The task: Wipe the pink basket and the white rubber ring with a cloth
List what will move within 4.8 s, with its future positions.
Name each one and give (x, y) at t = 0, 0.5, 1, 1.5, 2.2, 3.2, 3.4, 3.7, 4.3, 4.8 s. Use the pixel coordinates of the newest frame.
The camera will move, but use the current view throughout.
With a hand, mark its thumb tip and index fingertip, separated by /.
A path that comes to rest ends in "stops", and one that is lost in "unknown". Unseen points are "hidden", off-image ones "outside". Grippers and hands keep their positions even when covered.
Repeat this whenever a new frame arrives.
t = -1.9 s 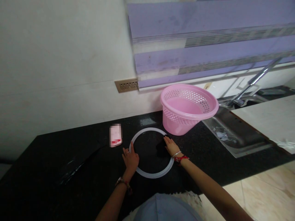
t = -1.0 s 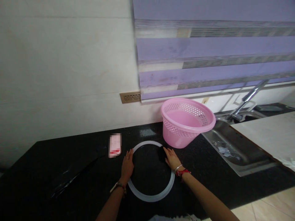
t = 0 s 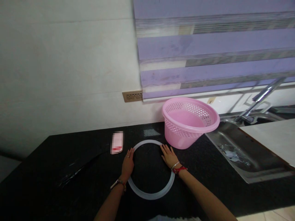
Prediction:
white rubber ring: (151, 169) (152, 171) (156, 178) (155, 179) (154, 173) (152, 169) (154, 168) (155, 170) (156, 176) (155, 173)
small black cloth: (161, 150) (168, 158) (165, 152) (167, 155) (166, 151) (171, 158) (169, 153) (167, 150) (173, 160) (170, 155)
left hand: (129, 159)/(134, 148) (129, 161)/(133, 150) (137, 155)/(138, 144) (138, 154)/(140, 146) (134, 154)/(135, 146) (133, 155)/(132, 147) (132, 159)/(130, 151) (137, 153)/(133, 144) (140, 152)/(140, 144) (136, 155)/(132, 147)
right hand: (163, 154)/(160, 145) (170, 164)/(166, 153) (174, 156)/(163, 148) (175, 159)/(166, 150) (174, 156)/(165, 147) (175, 163)/(170, 153) (175, 158)/(169, 149) (173, 154)/(166, 146) (179, 166)/(173, 155) (176, 160)/(169, 151)

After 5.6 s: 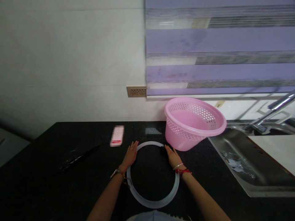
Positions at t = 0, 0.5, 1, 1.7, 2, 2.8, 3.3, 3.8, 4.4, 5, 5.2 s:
small black cloth: (164, 150) (169, 160) (158, 147) (169, 161) (162, 151) (172, 166) (161, 147) (167, 154) (167, 155) (162, 149) (165, 155)
right hand: (172, 154)/(164, 145) (176, 165)/(170, 155) (164, 149)/(157, 143) (173, 167)/(169, 158) (170, 156)/(163, 148) (174, 174)/(171, 163) (168, 150)/(161, 144) (173, 158)/(168, 150) (173, 160)/(168, 152) (168, 153)/(162, 146) (171, 158)/(167, 151)

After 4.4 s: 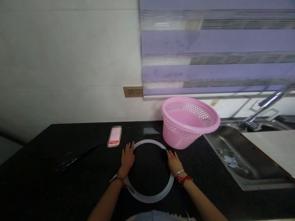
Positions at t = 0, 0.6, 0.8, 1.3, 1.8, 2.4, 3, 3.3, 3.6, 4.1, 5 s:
small black cloth: (165, 154) (160, 149) (163, 154) (166, 158) (157, 146) (168, 160) (157, 146) (159, 146) (165, 155) (163, 153) (163, 152)
left hand: (131, 152)/(133, 141) (135, 148)/(136, 140) (134, 147)/(135, 140) (132, 151)/(133, 140) (135, 146)/(137, 139) (135, 146)/(135, 139) (136, 147)/(136, 139) (135, 146)/(135, 139) (135, 146)/(135, 139) (134, 148)/(134, 140) (136, 146)/(137, 139)
right hand: (171, 158)/(166, 151) (166, 152)/(160, 145) (169, 157)/(165, 150) (171, 163)/(167, 154) (163, 148)/(157, 143) (170, 166)/(168, 156) (164, 147)/(157, 142) (165, 149)/(159, 143) (169, 161)/(166, 152) (168, 159)/(163, 150) (168, 157)/(163, 149)

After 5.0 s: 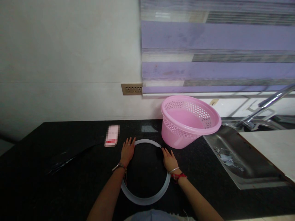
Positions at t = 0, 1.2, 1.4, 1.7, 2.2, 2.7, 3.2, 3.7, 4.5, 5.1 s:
small black cloth: (161, 152) (159, 150) (164, 156) (163, 155) (153, 143) (160, 150) (162, 154) (155, 147) (163, 156) (156, 148)
right hand: (166, 157)/(162, 148) (165, 154)/(160, 146) (169, 163)/(165, 153) (168, 161)/(164, 151) (159, 146)/(152, 140) (166, 154)/(161, 147) (167, 159)/(162, 150) (162, 151)/(155, 144) (168, 163)/(164, 153) (163, 151)/(156, 144)

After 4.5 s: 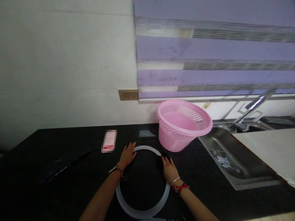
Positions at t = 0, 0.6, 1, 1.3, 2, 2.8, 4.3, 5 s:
white rubber ring: (143, 182) (145, 181) (144, 183) (144, 181) (145, 180) (144, 180) (143, 163) (143, 167)
small black cloth: (161, 160) (154, 152) (161, 161) (161, 159) (154, 151) (163, 162) (163, 155) (161, 159)
left hand: (135, 151)/(136, 143) (135, 150)/(136, 142) (135, 150)/(135, 143) (134, 152)/(134, 142) (135, 149)/(135, 142) (133, 151)/(133, 143) (128, 158)/(127, 149) (121, 159)/(125, 147)
right hand: (166, 167)/(162, 157) (161, 155)/(154, 149) (166, 167)/(162, 157) (166, 164)/(161, 155) (161, 155)/(154, 148) (168, 169)/(164, 159) (168, 159)/(162, 152) (165, 161)/(162, 151)

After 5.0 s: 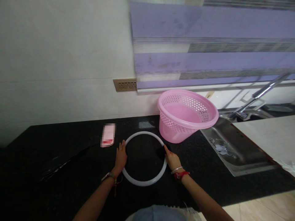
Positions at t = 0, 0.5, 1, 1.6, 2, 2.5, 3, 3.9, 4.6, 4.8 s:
white rubber ring: (144, 158) (144, 160) (143, 165) (144, 167) stops
small black cloth: (162, 150) (160, 148) (161, 153) (159, 146) (160, 148) (158, 148) (160, 148) (159, 144) (153, 140) (143, 138)
left hand: (121, 152)/(125, 140) (121, 152)/(126, 140) (122, 150)/(129, 140) (127, 148)/(130, 141) (125, 149)/(131, 141) stops
right hand: (166, 152)/(162, 142) (164, 153)/(162, 142) (163, 153)/(162, 148) (161, 149)/(159, 144) (161, 149)/(159, 145) (162, 149)/(158, 145) (163, 150)/(160, 145) (162, 145)/(159, 141) (156, 142)/(151, 138) (145, 139)/(141, 137)

